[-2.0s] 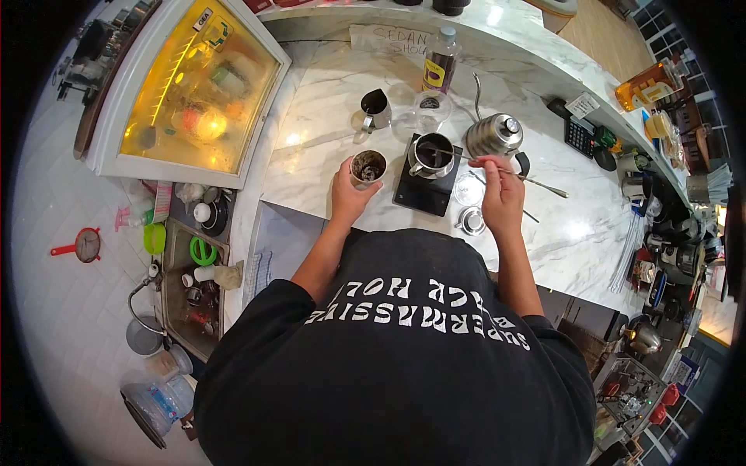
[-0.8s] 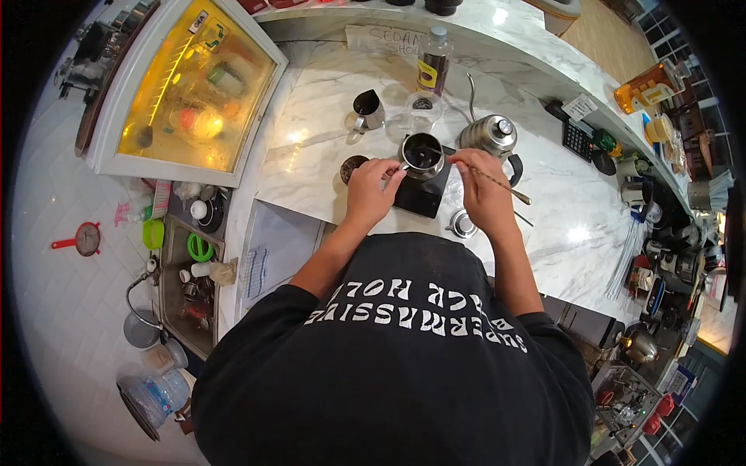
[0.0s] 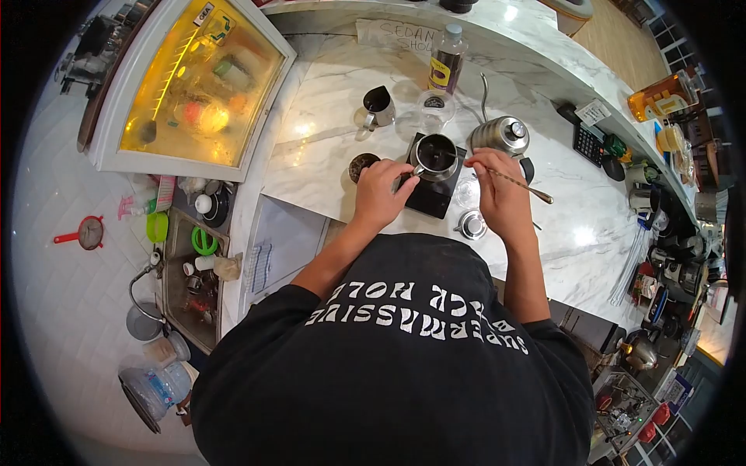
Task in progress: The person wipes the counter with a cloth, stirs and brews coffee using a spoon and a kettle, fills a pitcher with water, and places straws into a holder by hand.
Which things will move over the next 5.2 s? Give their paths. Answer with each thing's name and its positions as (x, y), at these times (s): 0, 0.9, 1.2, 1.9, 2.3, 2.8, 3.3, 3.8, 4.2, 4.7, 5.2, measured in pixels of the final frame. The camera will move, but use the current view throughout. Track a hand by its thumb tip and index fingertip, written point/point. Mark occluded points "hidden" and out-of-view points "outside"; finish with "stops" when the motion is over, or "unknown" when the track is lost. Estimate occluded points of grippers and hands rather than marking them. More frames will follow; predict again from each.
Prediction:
left hand: (415, 180)/(409, 170) (418, 179)/(411, 170) (419, 177)/(412, 170) (418, 169)/(419, 177) (419, 167)/(420, 176) (417, 164)/(419, 172) stops

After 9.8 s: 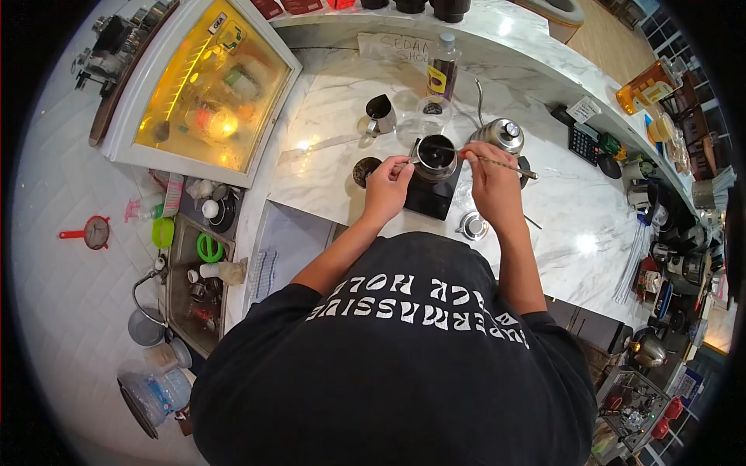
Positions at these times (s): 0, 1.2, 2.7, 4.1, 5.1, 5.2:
paper cup of coffee grounds: (365, 172) (365, 172) (333, 162) (320, 180) (354, 153) (356, 153)
long twisted metal bar spoon: (483, 160) (515, 178) (371, 190) (356, 208) (473, 197) (489, 201)
left hand: (411, 167)/(409, 161) (382, 190)/(378, 182) (343, 185)/(340, 137) (323, 207)/(327, 145) (357, 175)/(355, 133) (359, 176)/(357, 135)
right hand: (470, 157)/(466, 155) (504, 168)/(494, 163) (364, 182)/(358, 177) (357, 202)/(355, 198) (503, 217)/(488, 202) (514, 218)/(500, 205)

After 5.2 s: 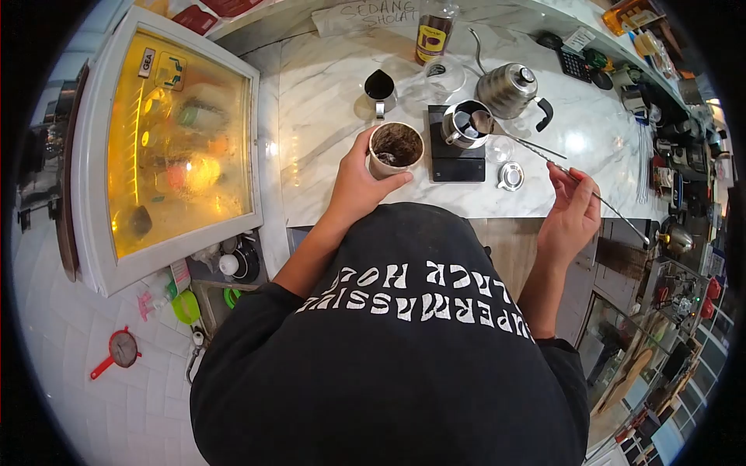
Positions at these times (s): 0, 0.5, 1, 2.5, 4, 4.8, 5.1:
long twisted metal bar spoon: (557, 168) (540, 152) (535, 148) (538, 127) (544, 117) (543, 133) (546, 127)
left hand: (411, 175)/(388, 129) (400, 172)/(375, 128) (396, 173)/(369, 135) (456, 155)/(445, 138) (444, 141)/(438, 135) stops
right hand: (586, 181)/(568, 169) (545, 150)/(530, 141) (529, 139)/(520, 135) (522, 127)/(516, 124) (527, 119)/(522, 118) (530, 126)/(523, 124) (531, 125)/(526, 124)

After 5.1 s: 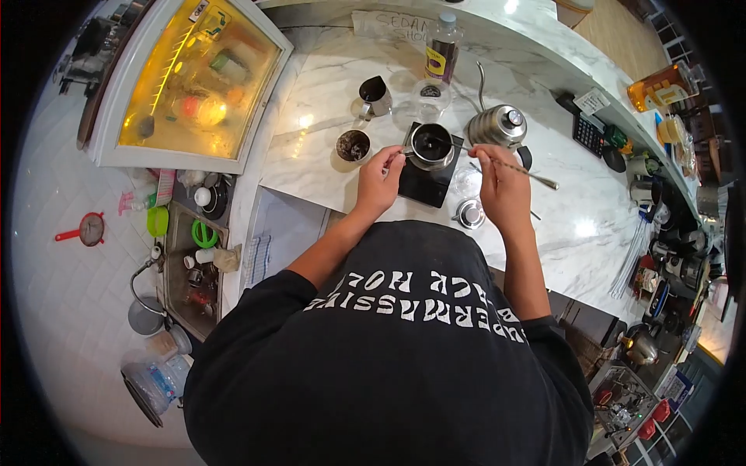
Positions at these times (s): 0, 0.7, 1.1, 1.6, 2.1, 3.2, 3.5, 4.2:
long twisted metal bar spoon: (494, 161) (492, 160) (482, 161) (480, 154) (489, 162) (489, 172) (492, 166) (492, 167)

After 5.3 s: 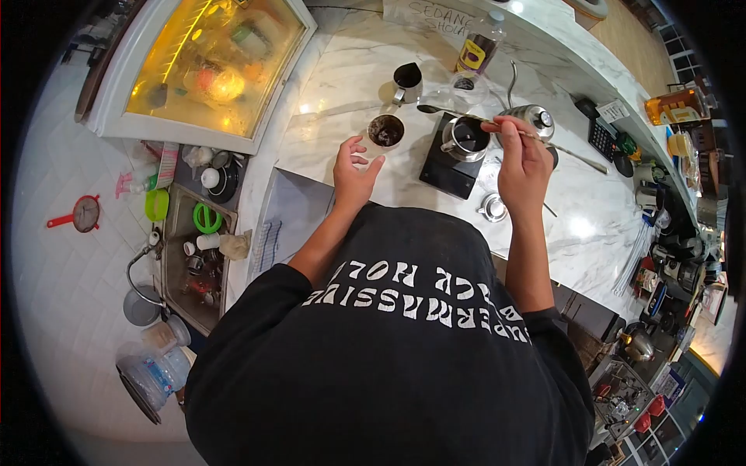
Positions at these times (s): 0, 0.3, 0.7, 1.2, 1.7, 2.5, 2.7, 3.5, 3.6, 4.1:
long twisted metal bar spoon: (515, 128) (471, 86) (429, 46) (433, 38) (420, 39) stops
steel gooseneck kettle: (530, 123) (530, 123) (530, 123) (530, 123) (530, 123) (530, 123) (528, 129) (591, 178) stops
left hand: (383, 159)/(361, 138) (379, 152)/(355, 117) (377, 156)/(364, 109) (377, 155)/(372, 112) (379, 156)/(377, 113) (391, 167)/(365, 139) (399, 163)/(368, 141) (403, 175)/(371, 158) stops
right hand: (507, 123)/(495, 121) (463, 83)/(457, 85) (431, 39)/(434, 43) (422, 44)/(425, 55) (430, 46)/(438, 53) (560, 152)/(568, 153) (544, 144)/(544, 150) (611, 183)/(610, 198) (612, 186)/(612, 200) (603, 175)/(615, 186)

